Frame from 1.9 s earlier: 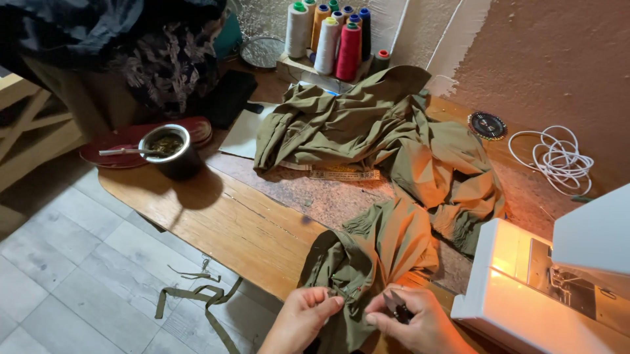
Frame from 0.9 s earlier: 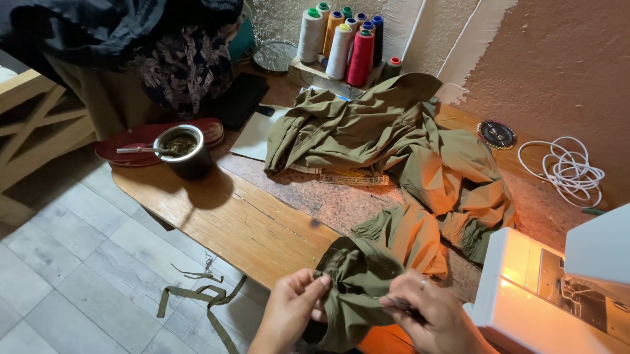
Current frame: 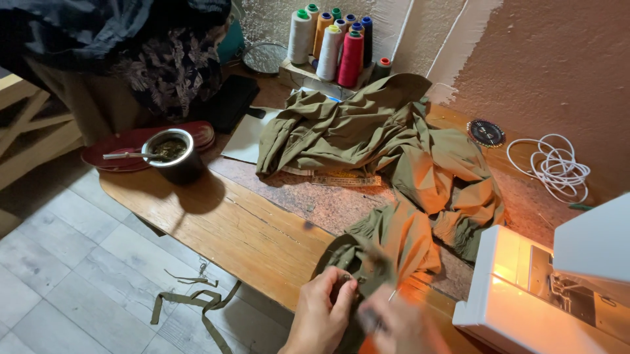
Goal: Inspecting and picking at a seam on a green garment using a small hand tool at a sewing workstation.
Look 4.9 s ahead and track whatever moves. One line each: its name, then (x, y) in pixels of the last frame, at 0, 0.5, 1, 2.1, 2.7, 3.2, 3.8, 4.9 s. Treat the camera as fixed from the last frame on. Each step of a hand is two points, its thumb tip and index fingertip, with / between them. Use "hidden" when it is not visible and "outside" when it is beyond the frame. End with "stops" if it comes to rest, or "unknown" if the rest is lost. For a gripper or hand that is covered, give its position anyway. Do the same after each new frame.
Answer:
olive green garment piece with elastic cuff and zipper: (379, 254) (369, 277) (378, 270) (415, 264) (438, 194) (383, 241) (386, 243) (379, 254)
small black thread snips: (372, 320) hidden hidden (447, 242) (536, 121) (411, 276) (402, 283) (408, 303)
left hand: (350, 281)/(349, 287) (227, 196)/(235, 200) (306, 150)/(313, 152) (390, 217)/(389, 227) (403, 150)/(387, 152) (380, 262)/(363, 282) (373, 254)/(361, 274) (349, 278)/(349, 280)

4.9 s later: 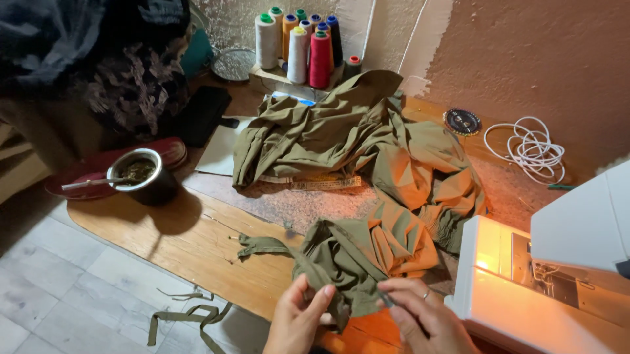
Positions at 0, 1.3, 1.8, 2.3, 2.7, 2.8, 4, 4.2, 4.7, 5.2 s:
olive green garment piece with elastic cuff and zipper: (359, 258) (358, 258) (359, 257) (358, 258) (362, 249) (363, 248) (361, 242) (360, 240) (364, 250) (364, 252)
small black thread snips: (392, 305) hidden hidden (389, 345) (417, 282) (410, 285) (370, 294) (378, 275) (390, 293) hidden
left hand: (331, 286)/(332, 287) (316, 316)/(323, 318) (320, 319)/(317, 337) (312, 315)/(316, 316) (260, 284)/(274, 298) (236, 270)/(247, 287) (299, 196)/(287, 169) (330, 289)/(315, 255) (332, 245)/(321, 252) (384, 202)/(391, 204)

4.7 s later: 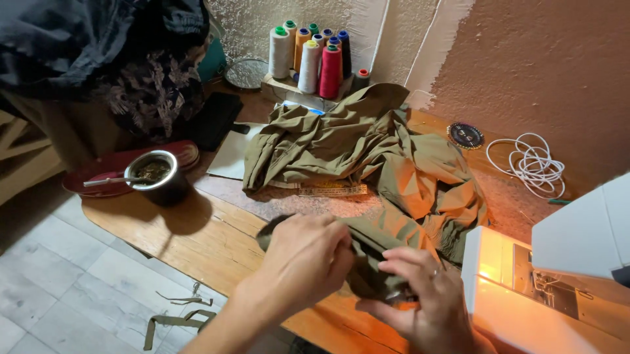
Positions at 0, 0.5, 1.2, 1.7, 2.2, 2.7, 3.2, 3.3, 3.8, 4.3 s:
olive green garment piece with elastic cuff and zipper: (374, 254) (375, 255) (359, 260) (381, 253) (363, 251) (386, 250) (384, 255) (383, 254) (383, 256) (394, 255)
small black thread snips: (399, 296) hidden hidden (457, 245) (411, 266) (402, 324) (443, 286) (445, 284) (447, 287) (478, 276)
left hand: (344, 248)/(333, 254) (396, 207)/(402, 210) (397, 218)/(386, 219) (344, 216)/(341, 224) (369, 210)/(359, 221) (289, 144)/(300, 140) (329, 191)/(316, 185) (322, 189)/(316, 192) (344, 234)/(338, 231) (353, 209)/(350, 210)
right hand: (359, 301)/(383, 262) (411, 266)/(416, 254) (374, 267)/(392, 248) (431, 239)/(422, 239) (389, 253)/(386, 235) (384, 323)/(384, 300) (417, 277)/(418, 278) (419, 275)/(419, 276) (418, 278)/(420, 278) (445, 264)/(444, 267)

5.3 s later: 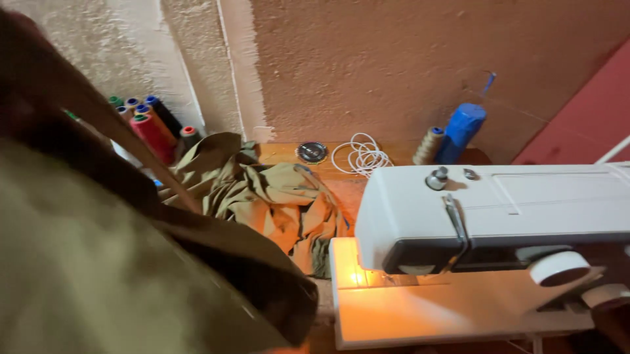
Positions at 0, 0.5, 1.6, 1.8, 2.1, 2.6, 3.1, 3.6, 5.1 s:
olive green garment piece with elastic cuff and zipper: (224, 316) (198, 299) (261, 352) (268, 349) (228, 327) (212, 337) (213, 337) (212, 336) outside

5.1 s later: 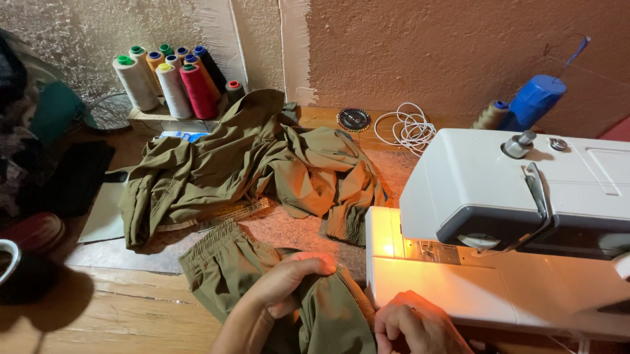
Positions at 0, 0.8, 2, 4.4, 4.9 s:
left hand: (332, 269)/(329, 272) (322, 261)/(322, 263) (314, 257)/(314, 261) unknown
right hand: (387, 332)/(392, 338) (377, 334)/(389, 347) (421, 350)/outside (313, 297)/(316, 295) (320, 238)/(320, 241)

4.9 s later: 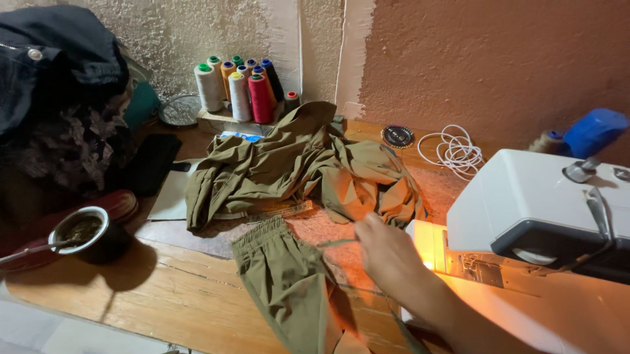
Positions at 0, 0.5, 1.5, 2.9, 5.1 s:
right hand: (365, 241)/(364, 244) (417, 294)/(412, 291) (429, 336)/(415, 319) outside/(414, 350) unknown

